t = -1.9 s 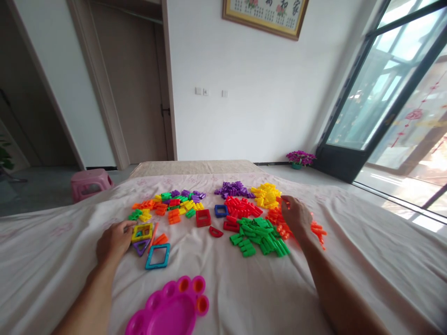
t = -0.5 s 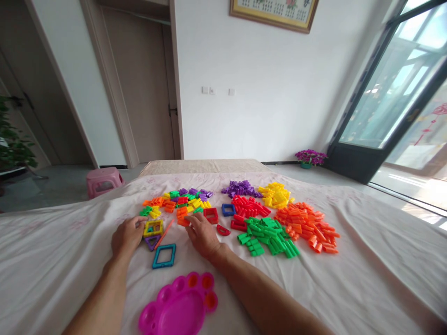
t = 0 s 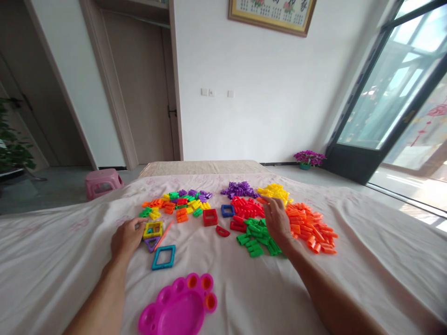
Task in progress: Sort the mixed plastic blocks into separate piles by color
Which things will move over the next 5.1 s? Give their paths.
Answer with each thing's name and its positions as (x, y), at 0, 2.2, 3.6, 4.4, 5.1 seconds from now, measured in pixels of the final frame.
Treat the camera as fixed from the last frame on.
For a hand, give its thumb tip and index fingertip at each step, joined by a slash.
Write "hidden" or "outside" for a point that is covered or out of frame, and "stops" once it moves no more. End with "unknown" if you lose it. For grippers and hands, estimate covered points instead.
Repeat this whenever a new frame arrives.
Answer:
yellow square tile: (152, 230) hidden (187, 218) (198, 231) (198, 231)
teal triangle tile: hidden hidden (184, 263) (184, 263) (193, 246)
green and purple triangle tile: (151, 244) (209, 234) (206, 260) (212, 254) (212, 254)
red rectangular tile: hidden (197, 231) (193, 268) (193, 268) (201, 246)
right hand: (267, 204)/(262, 197) (200, 243)/(201, 226) (207, 251)/(196, 248) (210, 249)/(200, 245) (197, 256)/(197, 245)

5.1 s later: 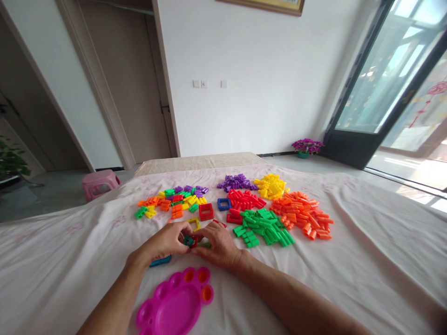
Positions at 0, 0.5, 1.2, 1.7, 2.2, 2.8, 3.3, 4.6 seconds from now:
pink paw-shaped palette: (175, 303) (175, 303) (175, 303) (175, 303) (175, 303) (175, 303) (174, 306) (167, 269)
blue and teal square tile: (161, 261) (161, 261) (161, 261) (161, 261) (161, 255) (175, 236) (175, 233) (171, 236)
teal triangle tile: (189, 241) (183, 231) (151, 229) (145, 232) (142, 231) hidden hidden hidden
red rectangular tile: (196, 241) (199, 229) (199, 231) (200, 237) stops
left hand: (187, 250)/(191, 239) (184, 233)/(188, 225) (158, 230)/(157, 223) (150, 231)/(152, 224) (156, 264)/(169, 246) (171, 243)/(180, 223) (173, 244)/(177, 225) unknown
right hand: (192, 251)/(192, 240) (203, 235)/(201, 225) (205, 233)/(202, 223) (207, 234)/(204, 227) (198, 261)/(195, 245) (195, 253)/(196, 243) (191, 277)/(191, 264) (214, 229)/(209, 224)

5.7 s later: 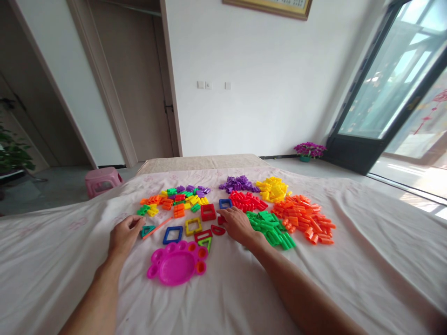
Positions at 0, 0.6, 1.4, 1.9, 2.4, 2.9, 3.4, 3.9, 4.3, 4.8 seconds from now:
green and purple triangle tile: (205, 244) (202, 248) (203, 242) (205, 234) (202, 245) (206, 242) stops
red rectangular tile: (203, 235) (201, 239) (202, 238) (209, 224) (209, 224) (210, 225) (212, 227) stops
right hand: (227, 222)/(218, 213) (206, 253)/(201, 243) (211, 245)/(208, 243) (217, 236)/(208, 234) (204, 247)/(197, 245) (214, 246)/(203, 240) (220, 234)/(212, 230) (218, 220)/(209, 217) (206, 216)/(209, 218) (191, 216)/(196, 208)

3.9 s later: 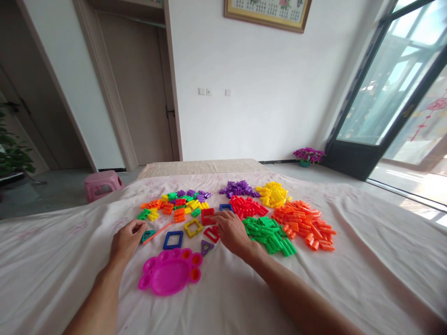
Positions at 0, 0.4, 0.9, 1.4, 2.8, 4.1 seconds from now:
right hand: (219, 225)/(209, 221) (207, 220)/(209, 223) (192, 220)/(196, 212) (193, 210)/(193, 206) (201, 206)/(203, 200) (203, 205)/(205, 203)

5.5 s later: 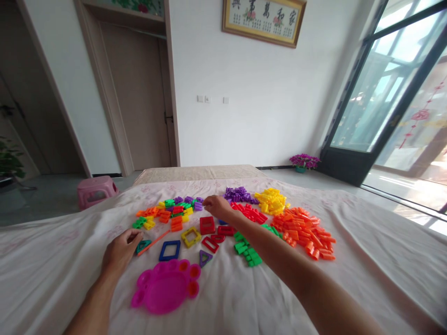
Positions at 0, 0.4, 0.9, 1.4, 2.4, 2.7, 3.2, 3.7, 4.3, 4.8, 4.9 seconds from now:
orange plastic block: (176, 221) (176, 221) (206, 208) (289, 207) hidden hidden hidden hidden hidden hidden hidden
orange plastic block: (176, 227) (176, 227) (176, 227) (176, 227) (174, 226) (177, 221) (248, 210) (292, 213) hidden hidden hidden
yellow plastic block: hidden hidden hidden hidden hidden hidden (188, 212) (188, 212) (186, 212) (194, 204) (195, 202)
right hand: (207, 208)/(204, 205) (180, 223)/(177, 220) (207, 213)/(205, 207) (288, 208)/(288, 203) (176, 230)/(179, 224) (173, 230)/(179, 219) (243, 214)/(244, 207) (288, 214)/(288, 208) (192, 214)/(189, 213) (191, 209)/(191, 208) (197, 203)/(199, 202)

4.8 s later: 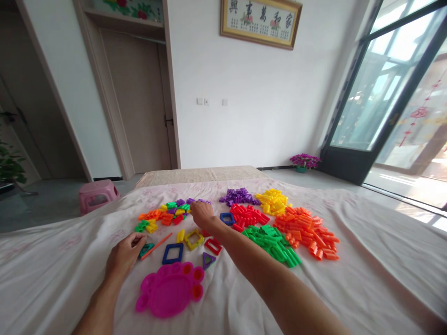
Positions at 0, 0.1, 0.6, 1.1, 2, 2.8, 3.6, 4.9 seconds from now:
yellow plastic block: (180, 236) (180, 236) (180, 236) (180, 236) (199, 211) hidden hidden hidden
yellow plastic block: (196, 206) (197, 204) (270, 194) hidden hidden hidden hidden hidden
right hand: (193, 212)/(193, 210) (199, 205)/(200, 204) (273, 195)/(272, 193) (227, 203)/(222, 200) (201, 213)/(198, 209) (245, 197)/(240, 192) (200, 212)/(199, 207) (209, 210)/(207, 205)

